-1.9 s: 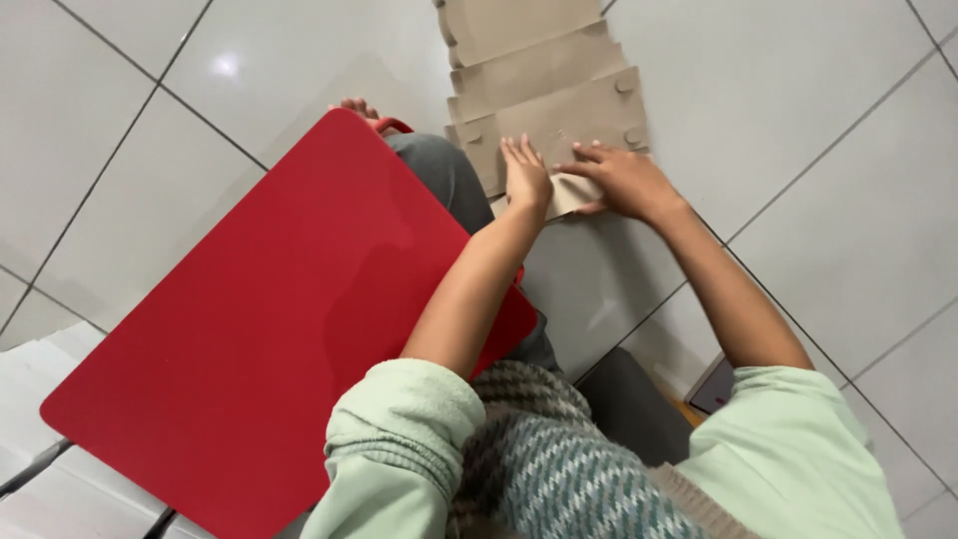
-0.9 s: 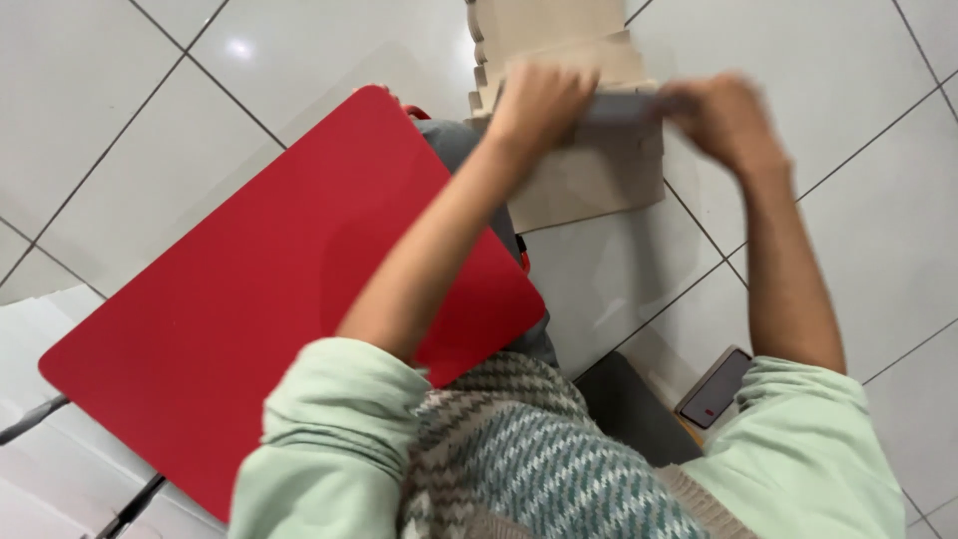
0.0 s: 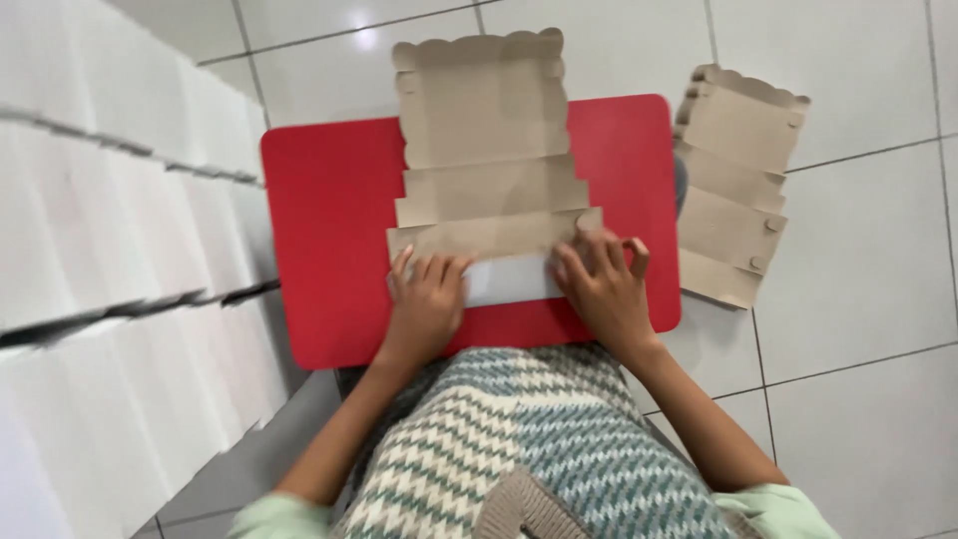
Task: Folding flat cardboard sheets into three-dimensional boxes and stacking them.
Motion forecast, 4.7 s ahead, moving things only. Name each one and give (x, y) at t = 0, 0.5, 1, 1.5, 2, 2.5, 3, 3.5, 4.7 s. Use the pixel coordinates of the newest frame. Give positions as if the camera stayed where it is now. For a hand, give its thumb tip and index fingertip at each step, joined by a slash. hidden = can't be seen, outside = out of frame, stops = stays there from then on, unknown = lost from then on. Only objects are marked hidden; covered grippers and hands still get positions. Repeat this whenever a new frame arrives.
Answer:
brown and white cardboard box blank: (488, 180) (484, 176) (486, 231) (481, 205) (480, 194) (477, 207) (477, 213) (479, 210) (462, 192)
left hand: (459, 285)/(471, 259) (456, 263)/(458, 221) (436, 361)/(454, 334) (452, 241)/(417, 204) (474, 235)/(458, 184) (479, 227)/(451, 179) (463, 204)/(439, 152) (474, 206)/(467, 155) (540, 249)/(519, 211)
right hand: (557, 267)/(554, 250) (529, 254)/(553, 201) (566, 345)/(549, 306) (546, 233)/(581, 177) (497, 232)/(496, 185) (476, 160)/(479, 149) (497, 187)/(505, 144) (493, 196)/(488, 154) (567, 227)/(567, 224)

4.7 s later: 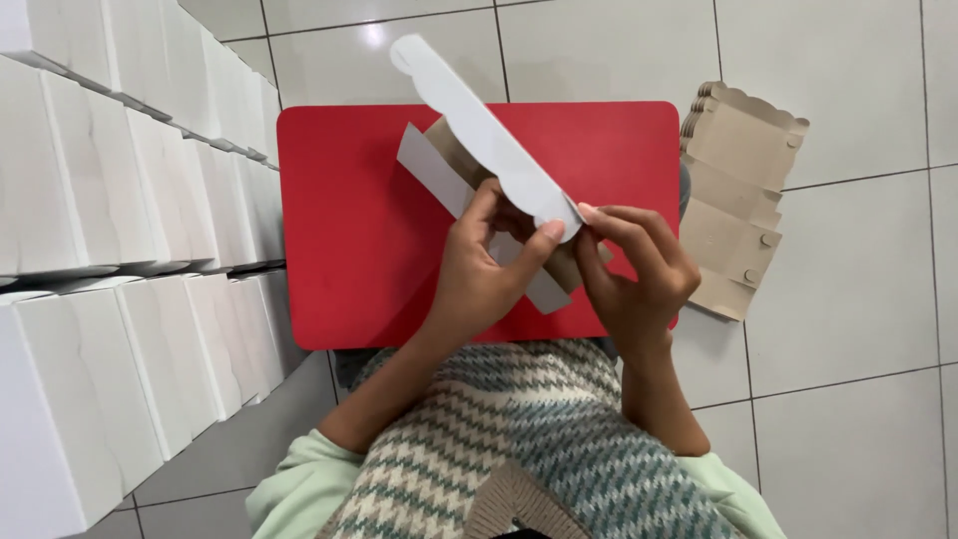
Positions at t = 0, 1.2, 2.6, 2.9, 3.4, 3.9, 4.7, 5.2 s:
brown and white cardboard box blank: (486, 172) (453, 171) (526, 212) (520, 206) (517, 215) (491, 206) (515, 159) (509, 161)
left hand: (561, 231)/(541, 195) (518, 243)/(522, 219) (515, 281)/(534, 262) (526, 304)/(529, 284) (531, 332)/(531, 283) (520, 310)/(550, 305) (520, 284)/(524, 228) (515, 243)/(527, 226)
right hand: (585, 214)/(587, 210) (532, 237)/(537, 231) (566, 285)/(566, 286) (583, 274)/(577, 292) (563, 269)/(556, 279) (549, 305)/(543, 293) (598, 199)/(625, 152) (655, 146)/(667, 123)

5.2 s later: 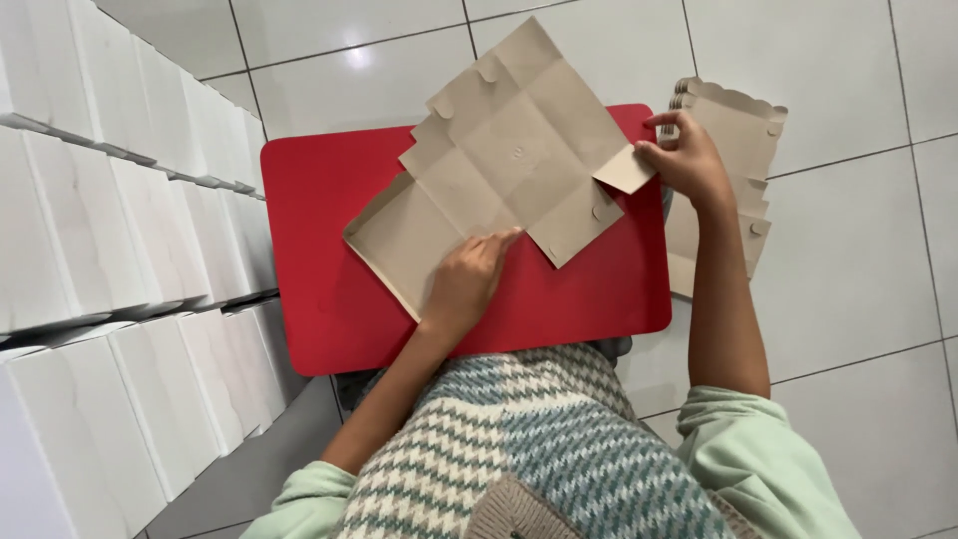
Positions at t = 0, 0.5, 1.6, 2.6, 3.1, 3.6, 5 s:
brown and white cardboard box blank: (491, 172) (456, 183) (443, 194) (435, 210) (443, 211) (440, 200) (413, 197)
left hand: (503, 253)/(513, 236) (511, 239)/(520, 227) (478, 270)/(477, 276) (471, 276)/(485, 261) (503, 290)/(503, 232) (461, 285)/(467, 271) (483, 267)/(485, 263)
right hand: (635, 146)/(645, 122) (523, 256)/(543, 190) (500, 292)/(507, 290) (502, 278)/(508, 280) (503, 259)/(535, 255) (513, 247)/(518, 254) (512, 253)/(533, 240)

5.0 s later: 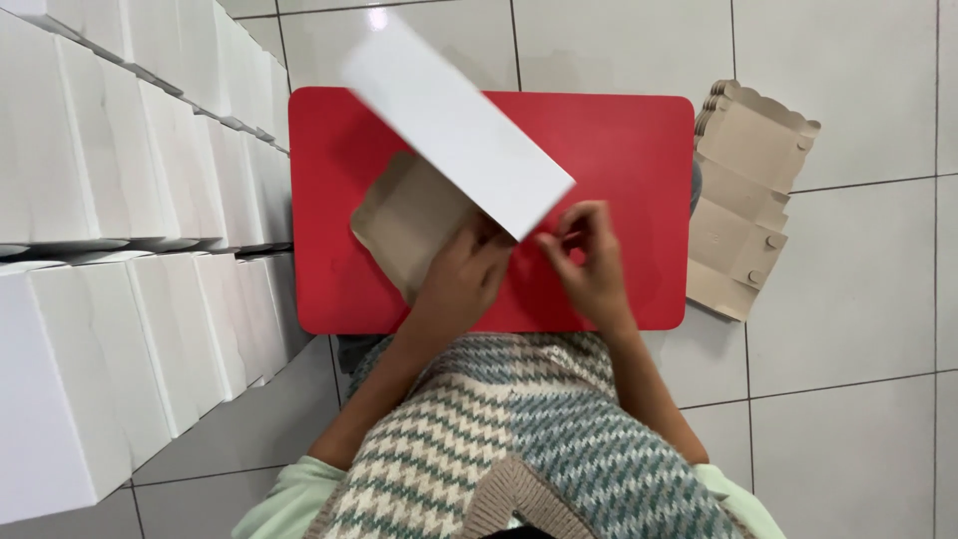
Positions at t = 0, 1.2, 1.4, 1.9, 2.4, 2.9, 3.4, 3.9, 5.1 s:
brown and white cardboard box blank: (449, 165) (507, 189) (500, 209) (532, 221) (510, 218) (503, 235) (502, 234) (504, 230) (503, 240)
left hand: (514, 244)/(516, 241) (568, 272)/(537, 283) (578, 286)/(567, 271) (569, 285)/(544, 310) (496, 185)/(530, 195) (524, 218)/(538, 201) (522, 215)/(529, 201) (530, 227)/(548, 217) (537, 251)/(536, 244)
right hand: (541, 235)/(565, 224) (536, 284)/(600, 185) (593, 308)/(611, 171) (642, 218)/(625, 167) (611, 229)/(587, 176) (529, 248)/(547, 210) (551, 224)/(555, 220) (541, 229)/(540, 209) (523, 257)/(535, 211)

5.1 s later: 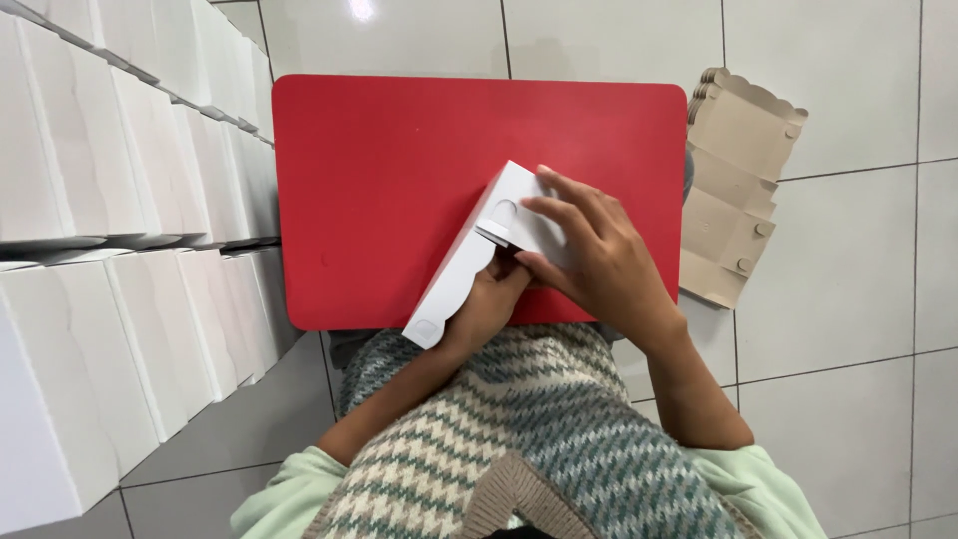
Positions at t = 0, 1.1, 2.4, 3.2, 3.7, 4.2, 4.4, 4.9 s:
brown and white cardboard box blank: (494, 232) (492, 182) (560, 258) (516, 205) (411, 155) outside outside outside
left hand: (529, 243)/(528, 236) (515, 216)/(517, 190) (519, 246)/(513, 161) (485, 215)/(480, 149) (459, 224)/(369, 120) (609, 253)/(632, 219) (684, 265)/(721, 238) (689, 266)/(731, 245)
right hand: (516, 249)/(527, 202) (536, 225)/(551, 231) (590, 193)/(598, 169) (525, 292)/(522, 212) (477, 140)/(509, 50) outside outside outside

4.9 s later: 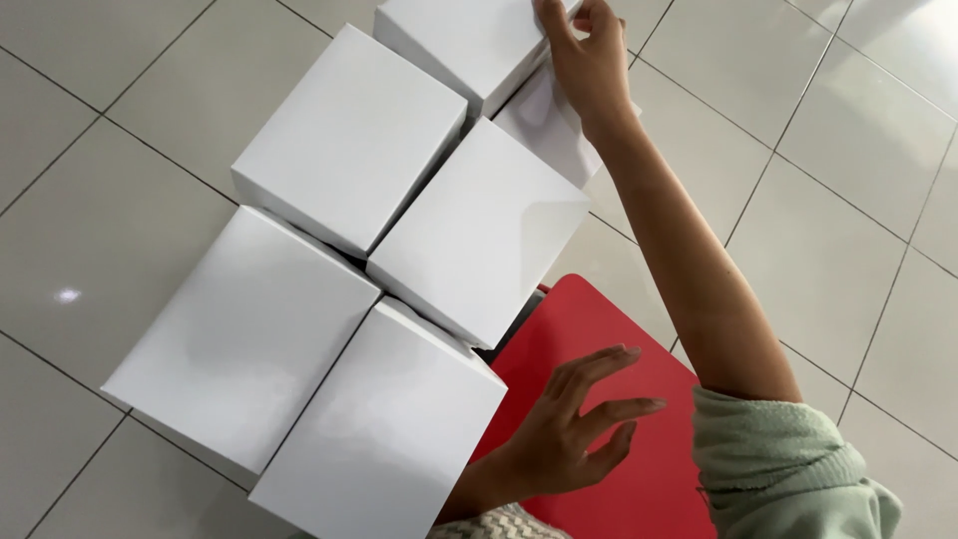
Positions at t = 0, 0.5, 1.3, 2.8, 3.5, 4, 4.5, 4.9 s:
brown and white cardboard box blank: (467, 37) (472, 97) hidden hidden hidden hidden hidden hidden
brown and white cardboard box blank: (697, 280) (697, 280) (697, 280) (893, 250) (775, 275) (605, 181) (443, 153) (391, 179)
brown cardboard box blank: hidden hidden hidden (747, 286) (741, 293) (755, 278) (703, 245) (697, 305)
left hand: (630, 415)/(658, 404) (611, 429)/(625, 403) (634, 390)/(666, 381) (829, 202)/(849, 208) (690, 189)/(715, 189) (471, 115)/(449, 170) (228, 167)/(226, 155) (167, 185)/(169, 208)
right hand: outside/(566, 29) (631, 220)/(666, 151) (670, 385)/(683, 328) (952, 288)/(944, 269) (793, 324)/(891, 350) (632, 317)/(667, 279) (629, 333)/(626, 309) (635, 272)/(679, 208)

